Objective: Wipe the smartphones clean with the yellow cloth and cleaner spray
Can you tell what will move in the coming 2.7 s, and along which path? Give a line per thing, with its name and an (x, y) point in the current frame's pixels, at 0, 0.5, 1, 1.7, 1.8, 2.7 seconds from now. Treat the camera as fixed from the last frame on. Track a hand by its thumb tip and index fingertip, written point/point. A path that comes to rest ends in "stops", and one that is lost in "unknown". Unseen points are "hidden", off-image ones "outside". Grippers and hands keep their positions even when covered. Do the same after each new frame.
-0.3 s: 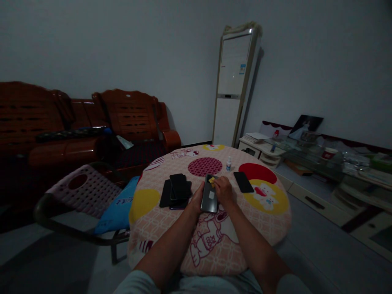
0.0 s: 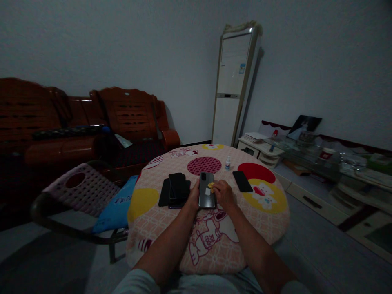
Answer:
gray smartphone: (207, 191) (201, 186) (202, 186) (202, 187) (202, 187) (205, 189)
yellow cloth: (211, 186) (200, 197) (208, 193) (202, 197) (201, 197) (208, 189)
left hand: (201, 180)/(211, 182) (194, 177)/(207, 176) (193, 178)/(206, 176) (194, 178)/(208, 179) (194, 178)/(208, 178) (199, 178)/(212, 180)
right hand: (215, 187)/(210, 189) (203, 199)/(201, 203) (210, 195)/(207, 198) (205, 199)/(202, 201) (204, 200)/(201, 203) (210, 192)/(207, 193)

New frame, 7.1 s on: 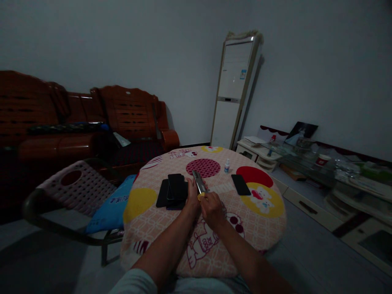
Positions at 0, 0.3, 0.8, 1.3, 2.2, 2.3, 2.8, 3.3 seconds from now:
gray smartphone: (200, 185) (206, 185) (208, 192) (208, 192) (208, 192) (209, 192) (211, 196) (211, 195)
yellow cloth: (203, 194) (206, 188) (206, 178) (205, 172) (221, 177) (222, 176) (207, 173) (219, 176)
left hand: (189, 178)/(200, 180) (195, 178)/(207, 179) (198, 178)/(212, 180) unknown
right hand: (202, 201)/(198, 199) (205, 194)/(201, 192) (204, 183)/(203, 182) (207, 172)/(204, 173) (224, 177)/(218, 176) (225, 175)/(219, 173) (212, 173)/(206, 174) (221, 175)/(215, 175)

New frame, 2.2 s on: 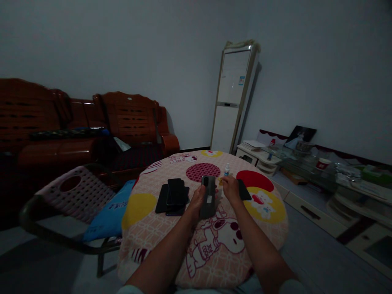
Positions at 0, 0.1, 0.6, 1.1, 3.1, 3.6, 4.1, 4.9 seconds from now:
yellow cloth: (221, 181) (222, 181) (207, 177) (219, 180) (224, 200) (214, 194) stops
left hand: (205, 185)/(213, 185) (206, 185)/(215, 185) (212, 190)/(216, 190) (210, 189)/(216, 187) (206, 186)/(210, 189) (211, 190)/(211, 192) (211, 191)/(209, 190) (210, 190)/(207, 189)
right hand: (224, 181)/(218, 180) (225, 179)/(219, 177) (212, 177)/(206, 178) (221, 179)/(216, 179) (223, 195)/(223, 192) (218, 196)/(212, 191) stops

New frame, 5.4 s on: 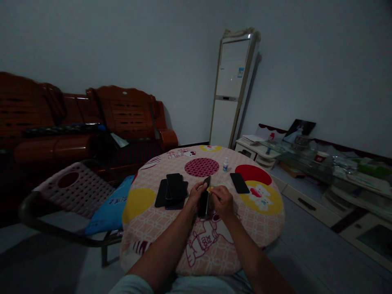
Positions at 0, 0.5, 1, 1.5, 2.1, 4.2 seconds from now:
gray smartphone: (205, 198) (204, 197) (203, 197) (203, 196) (206, 198) (203, 187)
left hand: (208, 185)/(205, 183) (207, 184)/(204, 183) (206, 184)/(203, 182) (207, 184)/(203, 182) (209, 185)/(205, 183) (198, 181)/(202, 179)

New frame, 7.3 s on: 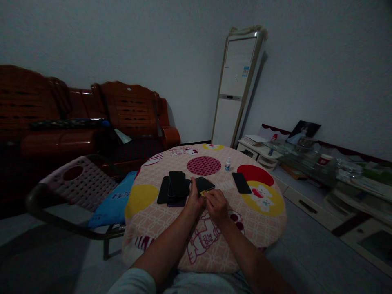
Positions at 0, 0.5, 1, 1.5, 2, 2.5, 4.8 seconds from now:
gray smartphone: hidden (203, 186) (203, 186) (202, 185) (202, 185) (202, 185) (213, 194)
yellow cloth: (204, 194) (204, 195) (204, 195) (214, 189) (213, 188) (213, 189) (216, 185)
right hand: (207, 197)/(202, 195) (207, 198)/(201, 196) (207, 198)/(202, 196) (219, 192)/(213, 188) (216, 192)/(212, 191) (217, 192)/(212, 192) (219, 188)/(214, 188)

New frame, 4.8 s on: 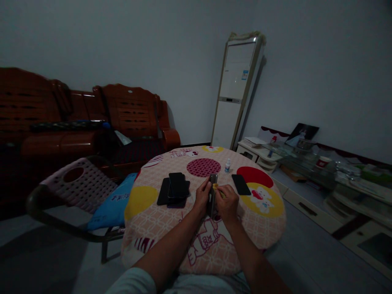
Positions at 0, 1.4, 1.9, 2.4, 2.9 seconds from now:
gray smartphone: (213, 195) (210, 194) (209, 190) (205, 192) (200, 188)
yellow cloth: (216, 187) (217, 195) (219, 199) (219, 203) (215, 215)
left hand: (211, 183)/(210, 177) (209, 183)/(208, 178) (205, 182)/(206, 181) (197, 180)/(211, 182) (189, 179)/(202, 179)
right hand: (218, 190)/(214, 189) (218, 196)/(215, 195) (220, 197)/(218, 197) (219, 197)/(218, 196) (213, 207)/(211, 206)

